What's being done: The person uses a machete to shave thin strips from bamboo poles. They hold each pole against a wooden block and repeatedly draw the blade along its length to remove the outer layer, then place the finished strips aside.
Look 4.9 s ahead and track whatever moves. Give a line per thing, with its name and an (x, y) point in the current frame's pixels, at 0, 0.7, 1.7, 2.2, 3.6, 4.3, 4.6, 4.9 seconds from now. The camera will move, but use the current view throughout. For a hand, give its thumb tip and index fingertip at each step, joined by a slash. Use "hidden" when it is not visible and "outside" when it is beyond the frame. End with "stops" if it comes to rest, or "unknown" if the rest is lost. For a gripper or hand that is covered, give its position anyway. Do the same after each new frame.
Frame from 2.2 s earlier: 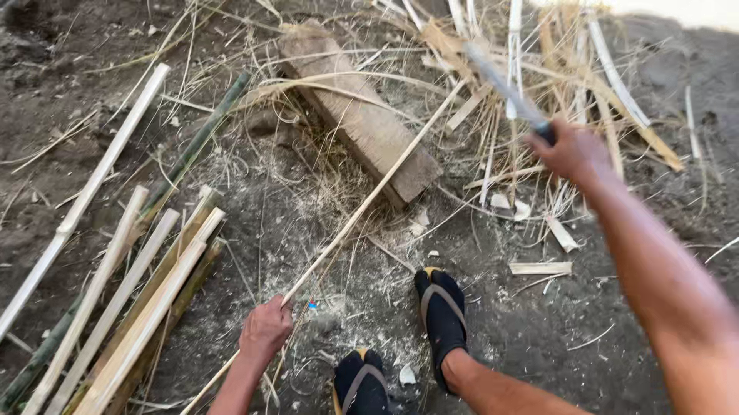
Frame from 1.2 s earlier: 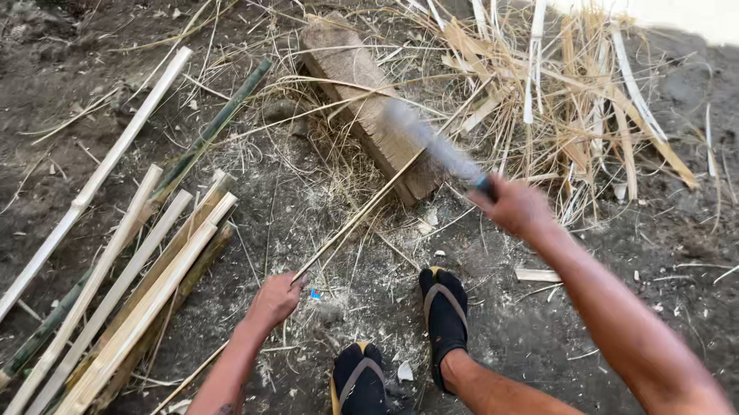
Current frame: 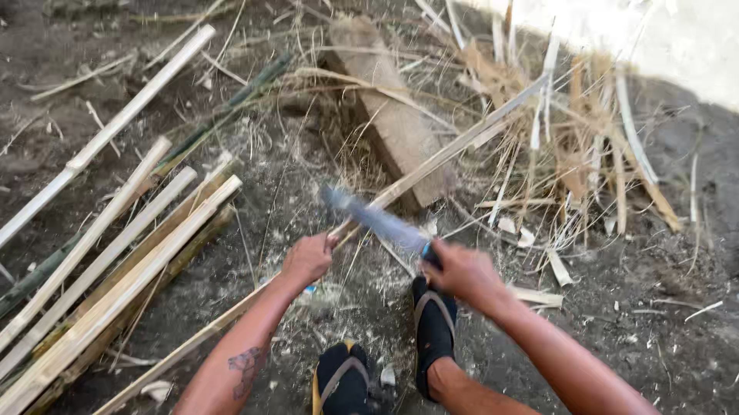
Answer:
machete with black handle: (387, 226) (387, 230) (408, 211) (479, 150) (455, 158) (410, 206) (479, 145) (456, 186)
long pale bamboo strip: (335, 239) (323, 244) (334, 241) (323, 240) (327, 240) (316, 243) stops
left hand: (333, 238)/(328, 251) (302, 260)/(298, 273) (317, 252)/(311, 265) (313, 249)/(306, 264) (301, 262)/(295, 273) (296, 263)/(283, 281) (287, 264)/(281, 279) (289, 260)/(283, 274)
right hand: (417, 264)/(436, 248) (436, 260)/(448, 244) (438, 247)/(456, 236) (489, 197)/(510, 204) (471, 209)/(487, 210) (441, 254)/(458, 249) (487, 200)/(504, 200) (497, 211)/(514, 199)

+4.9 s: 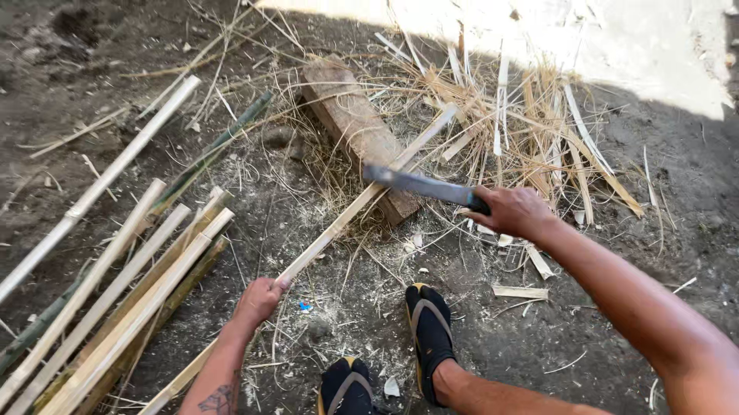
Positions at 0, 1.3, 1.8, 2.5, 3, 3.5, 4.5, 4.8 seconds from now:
machete with black handle: (430, 188) (422, 261) (443, 231) stops
long pale bamboo strip: (303, 261) (244, 320) (252, 393) (40, 317) hidden hidden (248, 253) (252, 228)
left hand: (282, 280)/(277, 294) (244, 330)/(238, 334) (234, 403)/(227, 407) outside unknown
right hand: (471, 207)/(486, 195) (398, 299)/(426, 285) (362, 271)/(386, 276) (391, 237)/(401, 237) (252, 266)/(242, 252) unknown

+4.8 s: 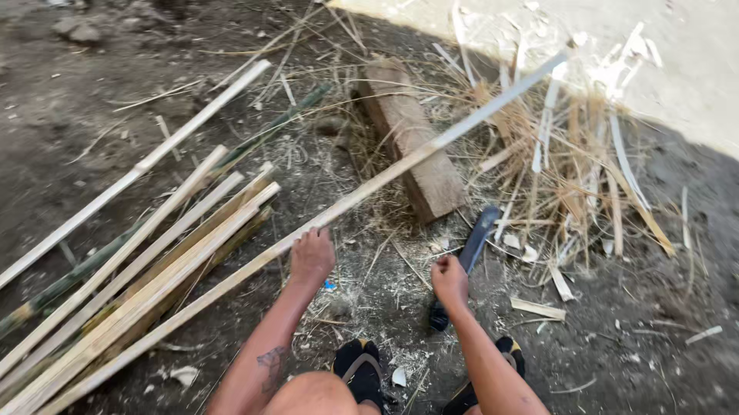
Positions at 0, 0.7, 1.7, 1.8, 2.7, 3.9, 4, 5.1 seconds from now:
machete with black handle: (468, 259) (467, 222) (440, 200) (419, 207) (445, 186) (533, 174) (517, 164) (423, 211)
long pale bamboo strip: (314, 225) (364, 247) (355, 248) (355, 245) (343, 247) (308, 272) (313, 274) (316, 265)
left hand: (329, 248)/(323, 235) (352, 264)/(341, 261) (321, 272)/(316, 273) (327, 270)/(320, 272) (338, 259)/(328, 251) (283, 298)/(278, 297) (302, 288)/(295, 286) (300, 284)/(295, 280)
right hand: (429, 263)/(438, 260) (455, 274)/(476, 269) (444, 240)/(461, 243) (430, 253)/(447, 256) (446, 235)/(462, 238) (511, 190)/(519, 207) (502, 202)/(517, 214) (435, 261)/(457, 258)

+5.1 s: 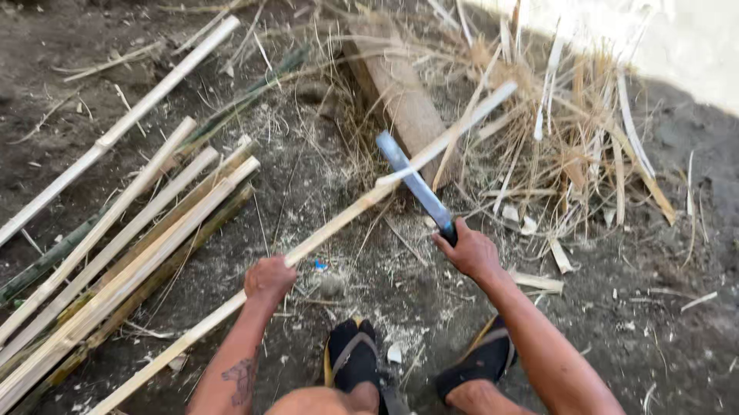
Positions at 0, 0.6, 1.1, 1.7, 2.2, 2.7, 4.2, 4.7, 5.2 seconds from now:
machete with black handle: (418, 188) (406, 178) (399, 209) (422, 204) (395, 203) (389, 202) (502, 123) (391, 214) (417, 192)
long pale bamboo strip: (305, 249) (305, 240) (299, 256) (313, 230) (303, 236) (285, 277) (306, 262) (321, 245) (326, 241)
left hand: (288, 269)/(283, 265) (314, 246)/(302, 245) (297, 263)/(291, 268) (319, 237)/(312, 232) (317, 233)/(313, 236) (332, 241)/(326, 241) (297, 273)/(292, 279) (314, 255)/(306, 258) (325, 246)/(319, 257)
right hand: (431, 244)/(454, 240) (418, 231)/(436, 230) (432, 246)/(447, 237) (435, 253)/(457, 236) (419, 246)/(438, 242) (407, 249)/(428, 244) (506, 167)/(527, 175) (430, 244)/(443, 238) (451, 224)/(470, 218)

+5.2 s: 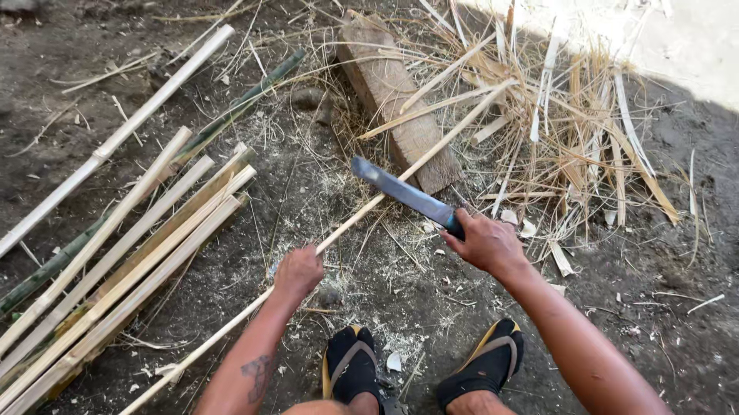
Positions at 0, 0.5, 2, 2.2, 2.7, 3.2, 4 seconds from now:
machete with black handle: (410, 197) (434, 173) (404, 192) (511, 121) (447, 191) (409, 204) (383, 222)
long pale bamboo strip: (320, 248) (314, 243) (319, 241) (325, 240) (329, 222) (346, 247) (331, 238)
left hand: (318, 253)/(313, 264) (323, 245)/(313, 252) (301, 265)/(296, 269) (297, 268)/(293, 276) (325, 235)/(318, 250) (330, 243)/(332, 250) (318, 248)/(313, 259)
right hand: (445, 230)/(465, 223) (448, 227)/(466, 233) (443, 225)/(461, 219) (513, 167)/(527, 173) (445, 238)/(455, 248) (423, 258)/(445, 259) (416, 262)/(435, 258)

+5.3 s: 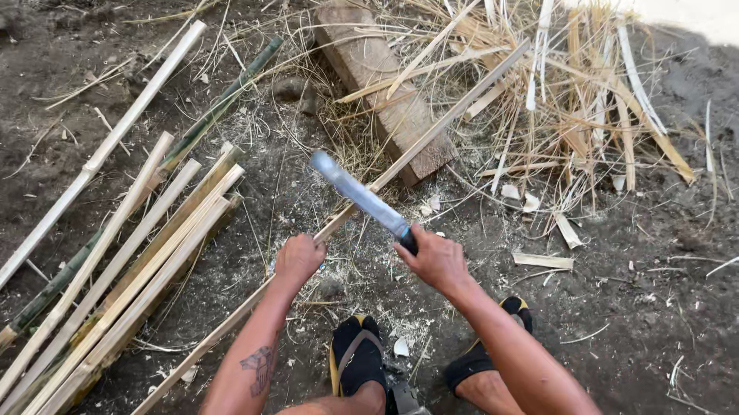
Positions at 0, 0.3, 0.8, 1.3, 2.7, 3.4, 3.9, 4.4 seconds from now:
machete with black handle: (367, 203) (397, 180) (461, 142) (394, 206) (501, 141) (420, 199) stops
long pale bamboo strip: (331, 227) (321, 234) (324, 247) (328, 242) (301, 258) (200, 336) (125, 366) (97, 374)
left hand: (322, 244)/(314, 253) (308, 257)/(302, 264) (299, 276)/(290, 281) (339, 230)/(334, 235) (301, 263)/(288, 270) (205, 316)/(209, 323) (171, 315)/(164, 329) (131, 329)/(139, 339)
right hand: (390, 260)/(408, 255) (424, 230)/(443, 230) (468, 193)/(489, 194) (439, 236)/(456, 231) (492, 193)/(509, 199) (319, 205)/(328, 189) (283, 174)/(312, 183) (238, 208)/(266, 207)

